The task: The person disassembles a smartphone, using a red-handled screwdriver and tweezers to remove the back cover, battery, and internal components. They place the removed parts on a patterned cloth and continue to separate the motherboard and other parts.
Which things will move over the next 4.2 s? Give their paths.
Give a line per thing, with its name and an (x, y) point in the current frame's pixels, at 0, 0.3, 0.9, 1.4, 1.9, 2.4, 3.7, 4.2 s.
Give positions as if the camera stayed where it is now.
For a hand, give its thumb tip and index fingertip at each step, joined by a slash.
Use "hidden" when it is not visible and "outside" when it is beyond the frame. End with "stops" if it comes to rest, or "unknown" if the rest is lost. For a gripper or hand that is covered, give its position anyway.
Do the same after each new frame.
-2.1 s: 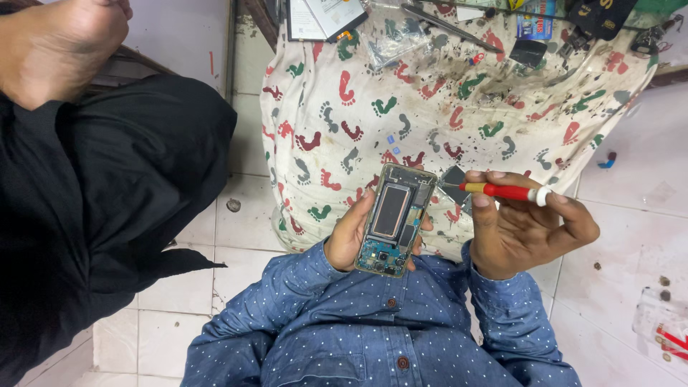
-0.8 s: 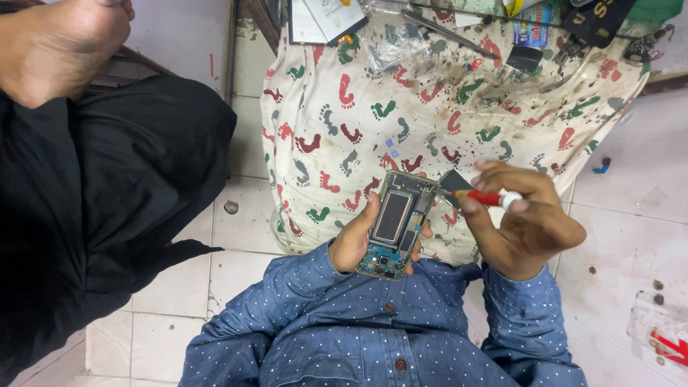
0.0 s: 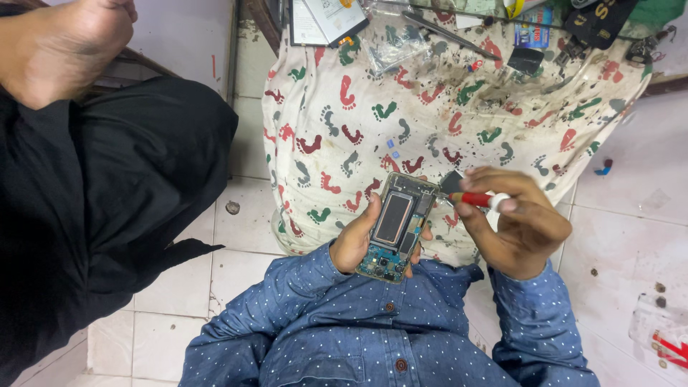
red-handled screwdriver: (473, 199) (478, 206) (472, 204) (476, 194) (489, 178) (461, 196) stops
right hand: (461, 208)/(511, 202) (476, 202)/(520, 203) (471, 204)/(514, 198) (474, 201)/(517, 197) (486, 183)/(535, 178) (460, 198)/(499, 201) (452, 206)/(488, 196) (451, 203)/(501, 199)

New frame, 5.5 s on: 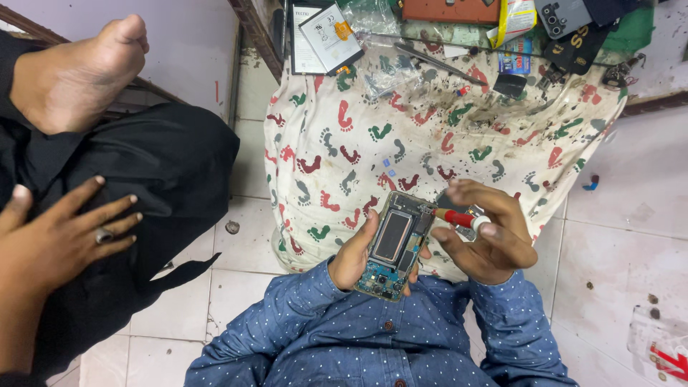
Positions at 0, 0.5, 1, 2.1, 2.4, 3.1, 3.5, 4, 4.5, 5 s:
red-handled screwdriver: (457, 218) (450, 213) (450, 224) (445, 239) (453, 227) (439, 242) (437, 240) (445, 241) (454, 217) (454, 212)
right hand: (435, 231)/(490, 229) (437, 223)/(477, 214) (438, 225)/(476, 221) (426, 237)/(477, 252) (445, 231)/(492, 233) (425, 244)/(474, 268) (416, 243)/(474, 265) (432, 239)/(477, 244) (437, 217)/(496, 222) (434, 227)/(494, 224)

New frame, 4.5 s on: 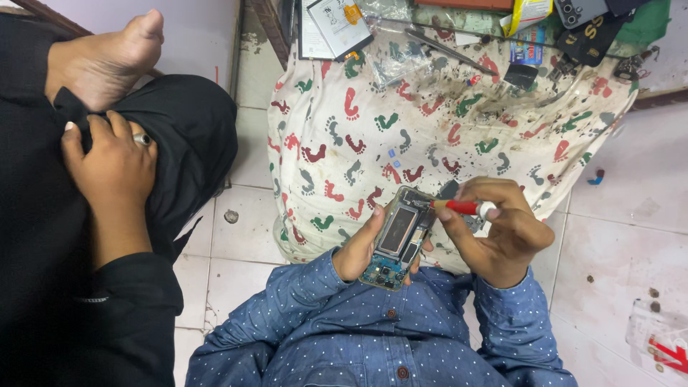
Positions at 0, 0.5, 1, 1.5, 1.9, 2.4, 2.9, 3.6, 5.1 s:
red-handled screwdriver: (460, 206) (460, 202) (453, 200) (452, 207) (455, 207) (459, 205) (461, 208) (450, 202) (431, 184)
left hand: (374, 205)/(426, 218) (374, 202)/(427, 218) (372, 199)/(426, 218) (372, 200)/(424, 214) (371, 200)/(423, 212) (372, 200)/(426, 213) (371, 203)/(428, 218) (373, 201)/(427, 211) (374, 204)/(416, 201)
right hand: (442, 206)/(503, 212) (439, 217)/(502, 214) (443, 206)/(494, 204) (438, 213)/(491, 206) (432, 207)/(495, 211) (444, 211)/(506, 211) (435, 225)/(501, 224) (442, 208)/(485, 200) (415, 211)/(423, 184)

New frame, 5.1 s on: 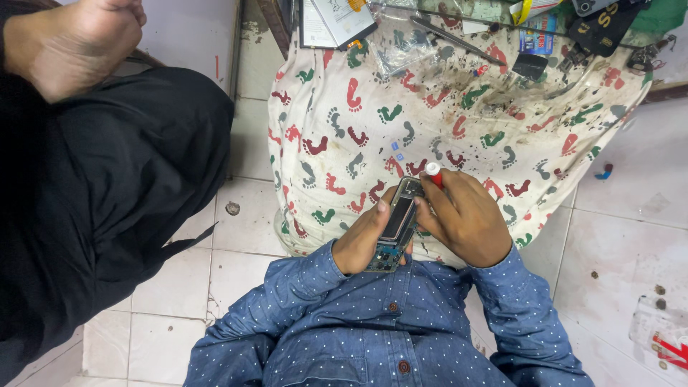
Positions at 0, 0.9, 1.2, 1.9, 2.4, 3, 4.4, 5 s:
opened smartphone: (396, 226) (406, 208) (404, 213) (396, 214) (401, 204) (414, 211) (391, 204) (362, 193)
red-handled screwdriver: (435, 178) (439, 177) (437, 175) (423, 175) (426, 170) (437, 167) (441, 164) (411, 178)
left hand: (376, 198)/(419, 196) (398, 224)/(413, 180) (406, 239)/(411, 180) (381, 197)/(404, 214) (399, 210)/(406, 177) (424, 241)/(412, 177) (391, 199)/(390, 160) (373, 185)/(353, 141)
right hand: (419, 206)/(427, 179) (419, 208)/(427, 173) (420, 210)/(424, 173) (410, 211)/(417, 175) (404, 210)/(418, 174) (411, 203)/(432, 175) (425, 191)/(429, 165) (472, 74)/(480, 45)

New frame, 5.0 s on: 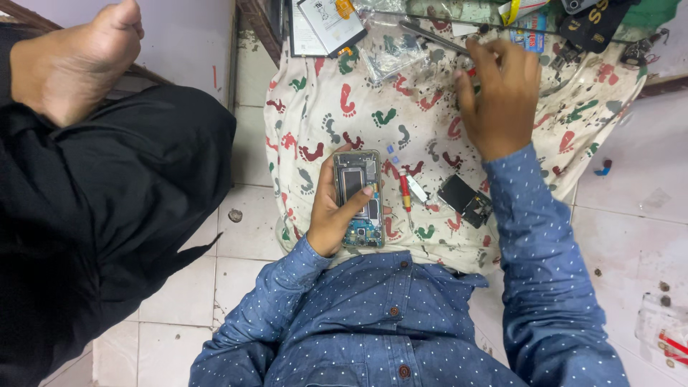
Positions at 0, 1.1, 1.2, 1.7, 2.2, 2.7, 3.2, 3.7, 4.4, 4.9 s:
opened smartphone: (359, 200) (362, 214) (362, 214) (363, 224) (371, 235) (372, 238) (380, 237) (386, 241) (381, 229) (388, 225)
metal tweezers: (444, 42) (455, 249) (454, 249) (460, 226) (454, 223) (455, 228) (456, 211) (449, 208) (462, 210) (424, 228)
small black motherboard cover: (364, 166) (370, 187) (370, 188) (373, 201) (384, 212) (383, 218) (400, 201) (413, 198) (423, 189) (427, 185)
left hand: (369, 192)/(349, 148) (380, 211)/(341, 172) (380, 210)/(342, 173) (378, 222)/(348, 179) (385, 238)/(364, 189) (378, 218)/(366, 189) (389, 206)/(384, 195) (402, 219)/(396, 198) (379, 202)/(377, 181) (383, 218)/(377, 196)
right hand: (466, 80)/(474, 51) (429, 229)/(455, 228) (426, 229)/(452, 229) (439, 218)/(461, 213) (439, 223)/(452, 213) (505, 232)/(474, 210) (450, 199)/(430, 196) (430, 194)/(428, 198) (437, 201)/(444, 192) (404, 224)/(415, 230)

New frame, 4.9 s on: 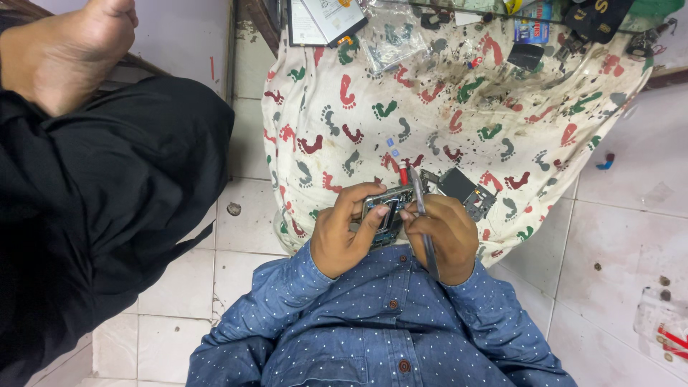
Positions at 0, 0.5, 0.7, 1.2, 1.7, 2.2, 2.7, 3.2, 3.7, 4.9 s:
opened smartphone: (387, 217) (384, 217) (383, 219) (383, 212) (386, 210) (394, 214) (390, 216) (395, 211) (400, 216) (375, 208)
metal tweezers: (424, 220) (418, 218) (412, 215) (428, 219) (424, 219) (440, 219) (430, 229) (431, 232) (430, 236) (443, 237)
left hand: (382, 210)/(376, 187) (384, 209)/(378, 186) (384, 210)/(378, 187) (380, 205)/(370, 183) (388, 216)/(377, 190) (395, 220)/(384, 194) (386, 212)/(376, 194) (390, 221)/(381, 204) (400, 227)/(390, 214) (372, 188)/(386, 169)
right hand: (404, 216)/(415, 222) (407, 226)/(410, 226) (406, 229)/(410, 224) (403, 211)/(422, 221) (402, 211)/(416, 216) (413, 210)/(432, 219) (403, 215)/(422, 232) (405, 217)/(424, 236) (410, 217)/(421, 240) (410, 233)/(427, 234)

